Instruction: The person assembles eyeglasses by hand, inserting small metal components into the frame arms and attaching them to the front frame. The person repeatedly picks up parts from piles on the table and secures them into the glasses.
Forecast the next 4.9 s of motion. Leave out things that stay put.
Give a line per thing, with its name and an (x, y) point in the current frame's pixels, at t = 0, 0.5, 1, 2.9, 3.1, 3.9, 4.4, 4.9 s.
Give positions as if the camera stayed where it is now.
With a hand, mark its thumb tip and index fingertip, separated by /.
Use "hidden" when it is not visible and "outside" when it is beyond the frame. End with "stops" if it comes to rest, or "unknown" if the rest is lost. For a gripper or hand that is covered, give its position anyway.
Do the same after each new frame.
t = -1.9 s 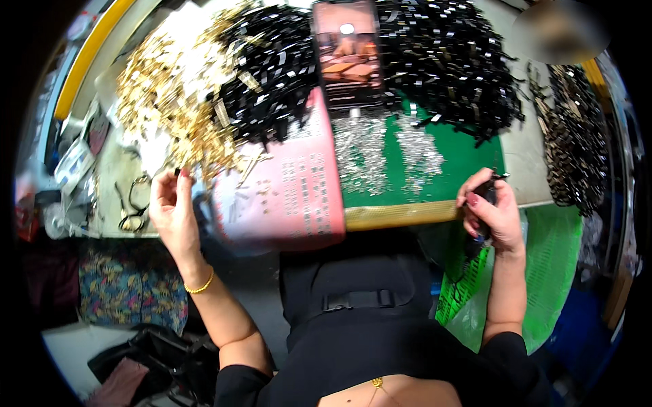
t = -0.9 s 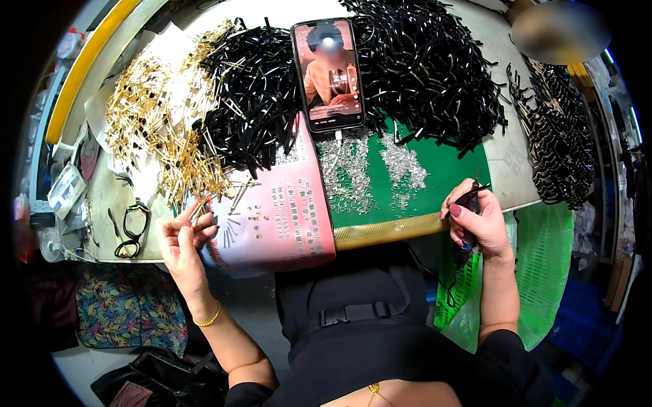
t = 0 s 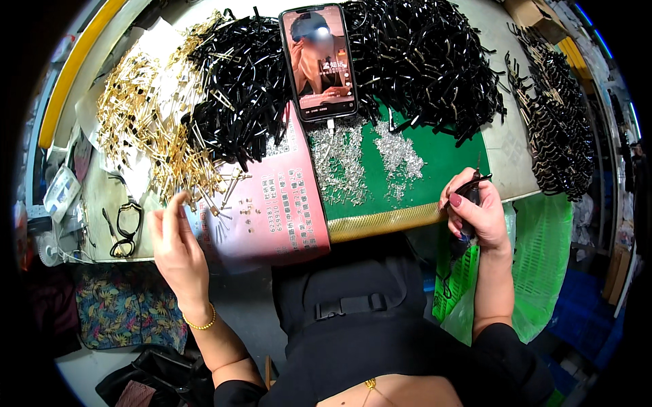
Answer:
electric screwdriver: (467, 214) (434, 227) (420, 231) (433, 258) (445, 259) (462, 209) (469, 184) (446, 223)
black plastic temple tip: (471, 183) (430, 214) (418, 216) (372, 161) (391, 174) (237, 197) (244, 227) (318, 306)
gold metal temple piece: (186, 207) (373, 228) (372, 236) (354, 203) (367, 205) (218, 210) hidden hidden
black plastic temple tip: hidden hidden hidden hidden hidden (195, 122) (460, 164) (455, 200)
left hand: (181, 213)/(180, 192) (358, 242)/(372, 229) (368, 247)/(378, 243) (355, 218)/(357, 200) (359, 218)/(363, 196) (222, 197)/(215, 194) (258, 209)/(251, 205) (345, 236)/(346, 231)
right hand: (451, 196)/(452, 193) (404, 217)/(405, 212) (382, 228)/(377, 222) (398, 227)/(378, 201) (398, 234)/(391, 206) (241, 130)/(237, 119) (448, 174)/(463, 173) (410, 218)/(416, 220)

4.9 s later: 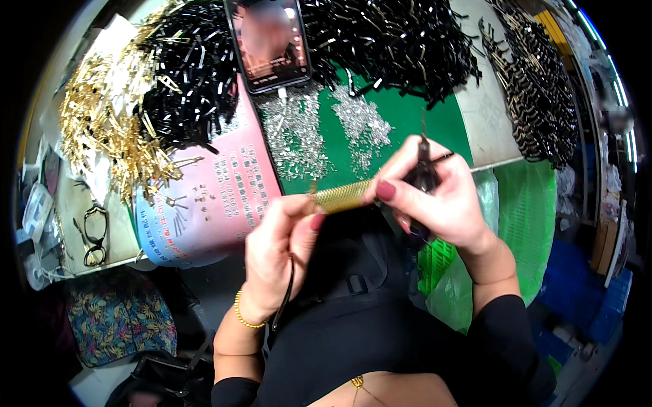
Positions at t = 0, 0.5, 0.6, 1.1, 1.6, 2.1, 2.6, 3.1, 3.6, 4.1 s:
electric screwdriver: (421, 191) (399, 201) (405, 198) (394, 201) hidden hidden hidden (391, 236) (401, 241) (442, 14)
black plastic temple tip: (286, 295) (312, 288) (314, 289) (331, 291) (339, 243) (245, 275) (251, 278) (288, 263) (323, 264) (194, 255)
gold metal temple piece: hidden hidden hidden hidden (317, 220) (302, 225) (287, 230) (273, 235) (296, 244) hidden
black plastic temple tip: (430, 164) (389, 165) (396, 164) (366, 147) (341, 134) (242, 156) (253, 153) (290, 138) (308, 159) (190, 154)
gold metal temple piece: (313, 193) (347, 217) (349, 215) (343, 214) (329, 180) (274, 197) (274, 199) (289, 188) (295, 196) (212, 182)
left hand: (308, 215)/(309, 209) (342, 228)/(348, 215) (344, 229)/(348, 215) (334, 229)/(337, 215) (330, 191)/(327, 185) (280, 199)/(290, 202) (281, 205)/(288, 201) (292, 198)/(295, 182) (294, 202)/(291, 184) (218, 188)/(224, 168)
right hand: (378, 188)/(385, 190) (351, 188)/(360, 190) (359, 184)/(370, 187) (365, 210)/(370, 185) (399, 191)/(373, 169) (395, 190)/(369, 170) (394, 188)/(366, 167) (343, 209)/(320, 184) (337, 217)/(326, 188) (428, 11)/(442, 19)

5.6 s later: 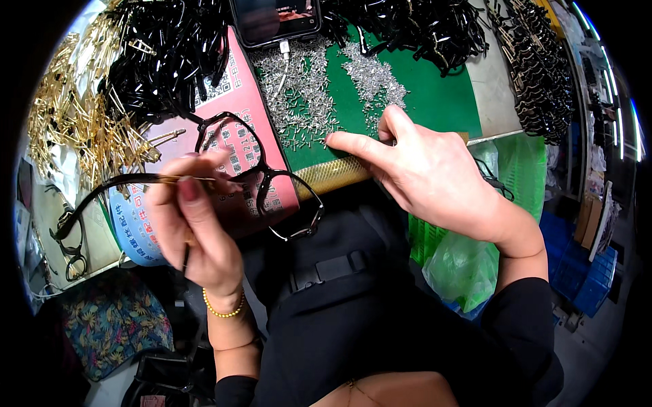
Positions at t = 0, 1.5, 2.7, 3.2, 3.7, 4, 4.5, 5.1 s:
electric screwdriver: (477, 168) hidden (432, 133) hidden hidden hidden hidden (430, 157)
black plastic temple tip: (185, 259) hidden hidden hidden (86, 212) (128, 236) (200, 266) (177, 290)
gold metal temple piece: hidden hidden hidden hidden (155, 221) (188, 220) (242, 217) (234, 229)
black plastic temple tip: (97, 190) (217, 113) (206, 83) (171, 61) (125, 48) (125, 48) (80, 81) (90, 47)
gold metal temple piece: (183, 180) (248, 140) (240, 150) (189, 61) (192, 73) (192, 73) (163, 54) (181, 46)
black eyeglass front frame: (261, 173) (286, 235) (279, 236) (242, 148) (240, 158) (240, 158) (224, 123) (229, 126)
left hand: (185, 183)/(189, 152) (239, 170)/(243, 149) (248, 149)/(248, 133) (193, 77)/(191, 56) (135, 215)/(133, 182) (191, 219)/(180, 209) (253, 211)/(238, 211) (241, 211)/(233, 217)
right hand: (388, 166)/(345, 141) (349, 175)/(279, 161) (317, 158)/(285, 137) (375, 149)/(340, 124) (370, 157)/(337, 133) (370, 157)/(330, 130) (343, 195)/(278, 182) (334, 195)/(269, 186)

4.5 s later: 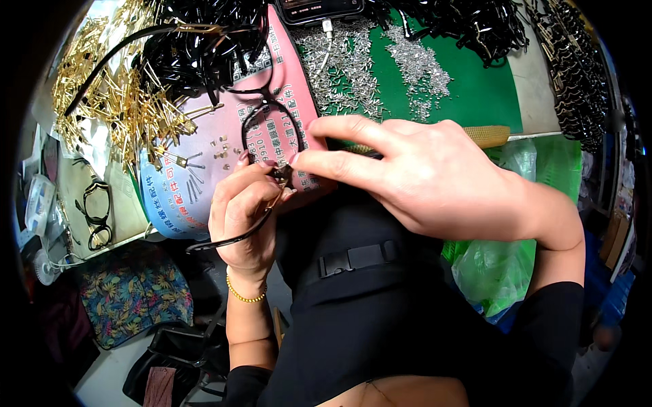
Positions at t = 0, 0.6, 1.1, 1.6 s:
black plastic temple tip: (229, 240) (203, 262) (219, 264) (234, 266)
gold metal temple piece: (277, 193) (268, 204) (267, 190) (278, 196)
black plastic temple tip: (112, 53) (122, 22) (115, 51) (120, 60)
gold metal temple piece: (202, 28) (220, 21) (202, 30) (209, 30)
right hand: (384, 178)/(318, 159) (374, 178)/(308, 163) (375, 175)/(314, 163) (360, 172)/(311, 156)

